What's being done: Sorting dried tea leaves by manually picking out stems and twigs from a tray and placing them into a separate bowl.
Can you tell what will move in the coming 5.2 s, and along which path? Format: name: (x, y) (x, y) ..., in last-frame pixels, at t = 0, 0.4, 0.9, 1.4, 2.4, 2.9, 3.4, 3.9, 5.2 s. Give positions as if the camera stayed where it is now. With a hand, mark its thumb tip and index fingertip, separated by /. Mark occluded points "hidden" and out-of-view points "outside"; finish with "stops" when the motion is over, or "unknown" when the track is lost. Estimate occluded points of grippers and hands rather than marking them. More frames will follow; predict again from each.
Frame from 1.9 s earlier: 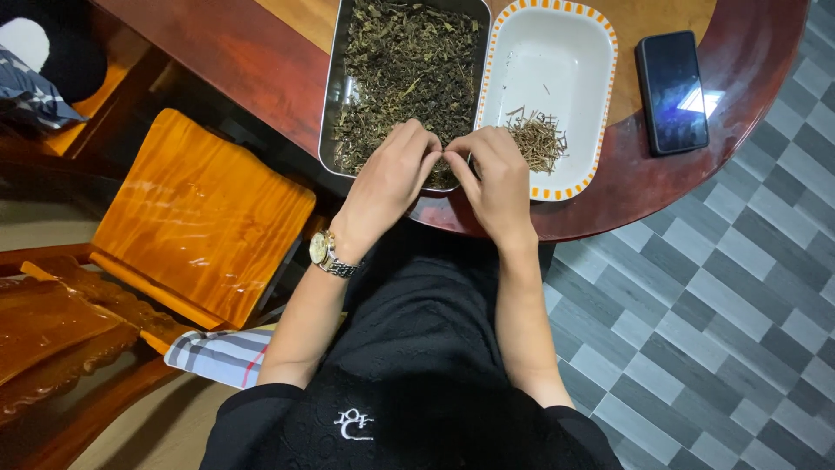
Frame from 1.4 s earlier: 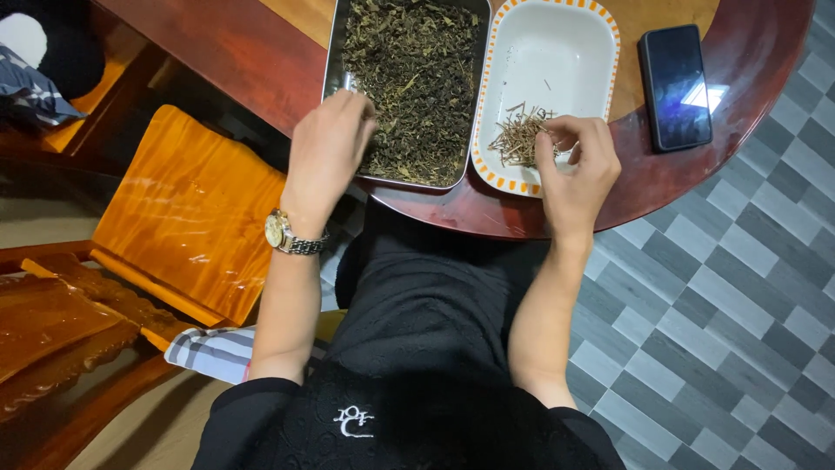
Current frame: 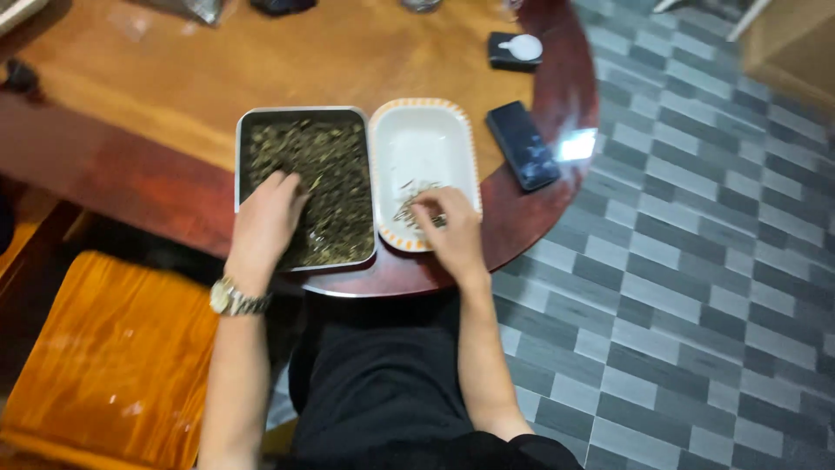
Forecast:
left hand: (306, 200)/(297, 195) (309, 211)/(303, 211) (311, 216)/(306, 215) (313, 216)/(308, 217) (311, 216)/(307, 216) (318, 216)/(313, 218) (349, 229)/(346, 229) (283, 201)/(280, 201) (304, 210)/(304, 216)
right hand: (413, 206)/(416, 201) (405, 208)/(410, 203) (404, 211)/(406, 208) (404, 211)/(406, 208) (403, 211)/(405, 207) (392, 214)/(393, 209) (354, 229)/(352, 223) (423, 201)/(427, 204) (388, 211)/(391, 209)

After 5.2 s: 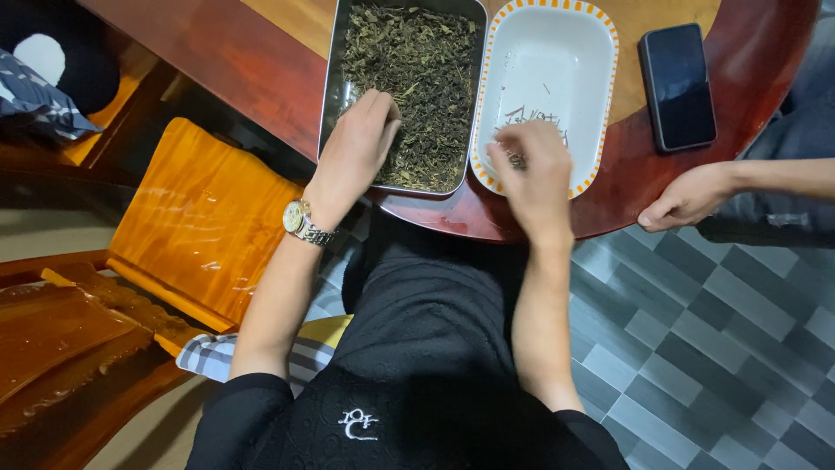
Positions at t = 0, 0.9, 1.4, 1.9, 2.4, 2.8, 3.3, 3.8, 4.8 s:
dried tea leaves: (412, 94) (412, 94) (412, 94) (412, 94) (408, 97) (395, 94) (404, 107) (397, 107) (405, 103)
left hand: (396, 121)/(395, 128) (400, 159)/(393, 156) (390, 109)/(378, 118) (396, 108)/(390, 113) (395, 157)/(379, 124) (379, 131)/(376, 116) (392, 148)/(388, 121) (380, 142)/(376, 125) (387, 128)/(384, 119)
right hand: (491, 144)/(496, 142) (438, 143)/(439, 142) (538, 127)/(536, 123) (538, 133)/(535, 130) (437, 160)/(452, 104) (398, 144)/(401, 116) (449, 109)/(450, 84) (424, 99)/(404, 62) (425, 109)/(428, 104)

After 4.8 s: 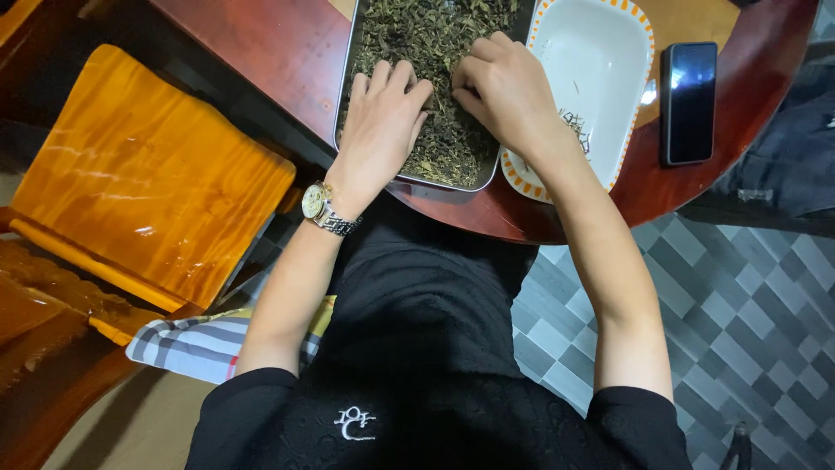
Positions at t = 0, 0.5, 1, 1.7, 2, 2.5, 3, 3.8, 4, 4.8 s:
dried tea leaves: (436, 81) (434, 81) (435, 79) (481, 81) stops
left hand: (420, 110)/(420, 99) (425, 111)/(421, 99) (403, 83)/(419, 62) (466, 78)/(455, 85) (564, 122)/(541, 131) (595, 161)/(600, 158) (437, 76)/(433, 67) (426, 87)/(428, 86) (432, 94)/(434, 88) (486, 148)/(495, 137)
right hand: (457, 91)/(464, 86) (451, 95)/(455, 85) (446, 87)/(455, 89) (523, 97)/(521, 101) (583, 128)/(574, 127) (631, 158)/(633, 156) (606, 147)/(609, 146) (589, 149)/(589, 151) (584, 147)/(585, 149) (499, 139)/(497, 132)

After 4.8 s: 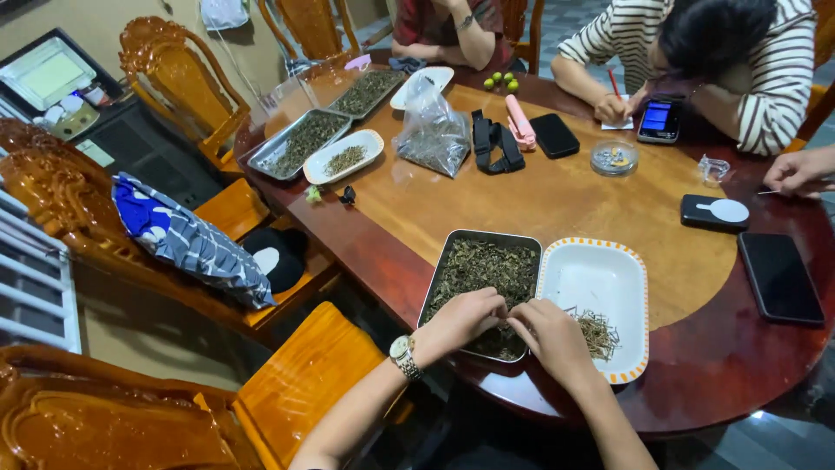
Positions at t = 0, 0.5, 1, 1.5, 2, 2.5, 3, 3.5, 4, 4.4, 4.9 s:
left hand: (498, 325)/(499, 316) (492, 313)/(490, 309) (469, 295)/(466, 293) (453, 297)/(473, 293) (478, 297)/(479, 296) (551, 329)/(553, 323) (569, 336)/(574, 329) (469, 280)/(471, 279) (509, 271)/(499, 261) (500, 269)/(495, 270) (558, 315)/(554, 312)
right hand: (511, 323)/(512, 319) (517, 317)/(522, 314) (574, 321)/(574, 322) (575, 323)/(576, 325) (576, 326)/(576, 326) (570, 322)/(572, 327) (576, 325)/(579, 331) (581, 330)/(574, 323) (577, 332)/(574, 328) (577, 331)/(574, 328) (565, 332)/(572, 326)

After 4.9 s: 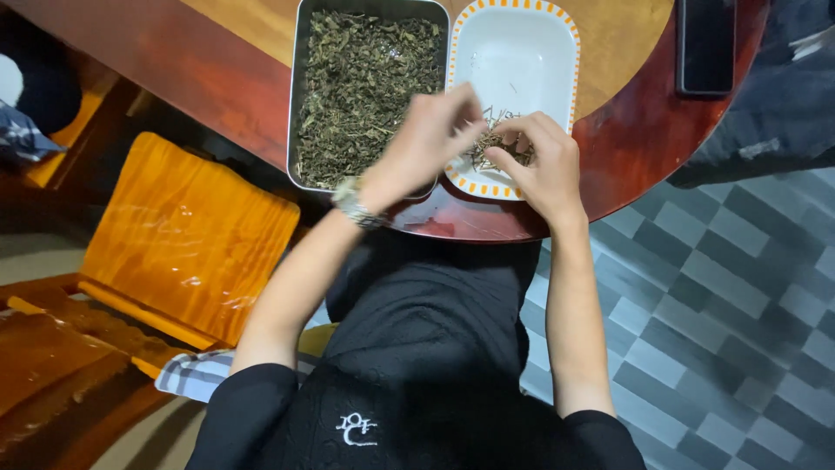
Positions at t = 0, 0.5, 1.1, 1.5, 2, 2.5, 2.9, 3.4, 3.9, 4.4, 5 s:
thin tea stem: hidden hidden hidden hidden hidden hidden (376, 108) (380, 108) (377, 123) (486, 125) hidden
left hand: (482, 126)/(478, 123) (494, 130)/(491, 134) (371, 142)/(374, 118) (378, 97)/(381, 72) (368, 140)/(367, 119) (375, 120)/(369, 120) (376, 112)/(375, 110) (373, 106)/(376, 107) (374, 136)/(380, 131) (351, 129)/(357, 119) (353, 136)/(358, 124)
right hand: (488, 145)/(496, 136) (493, 136)/(498, 137) (498, 144)/(493, 139) (497, 144)/(493, 141) (493, 143)/(492, 139) (496, 144)/(493, 142) (497, 144)/(493, 141) (493, 144)/(493, 140) (377, 127)/(387, 128) (491, 125)/(492, 122) (375, 149)/(377, 134)

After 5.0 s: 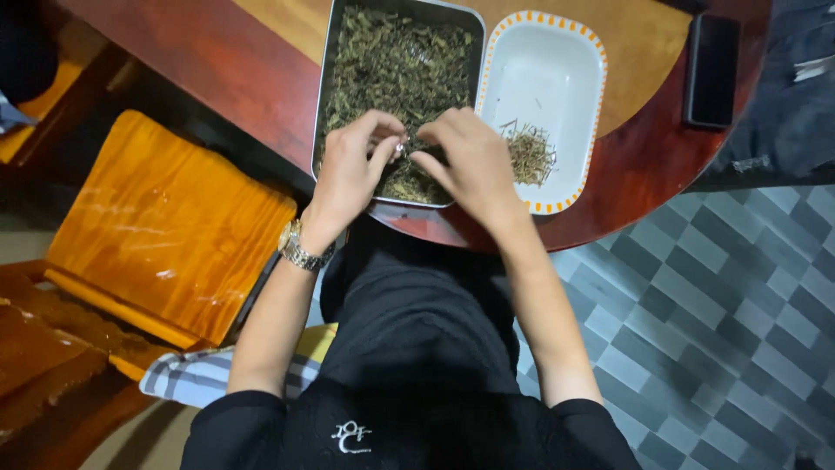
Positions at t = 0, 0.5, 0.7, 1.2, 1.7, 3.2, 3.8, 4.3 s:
dried tea leaves: (398, 97) (397, 95) (400, 87) (405, 89) (406, 88) (403, 88) (407, 87) (411, 85)
left hand: (397, 139)/(404, 128) (385, 129)/(385, 114) (395, 141)/(387, 120) (391, 152)/(390, 134) (391, 152)/(388, 137) (397, 142)/(396, 116) stops
right hand: (416, 153)/(420, 139) (408, 160)/(417, 132) (404, 158)/(408, 130) (413, 148)/(407, 109) (413, 142)/(399, 112) (409, 138)/(406, 123) (411, 149)/(419, 120) (409, 145)/(413, 118)

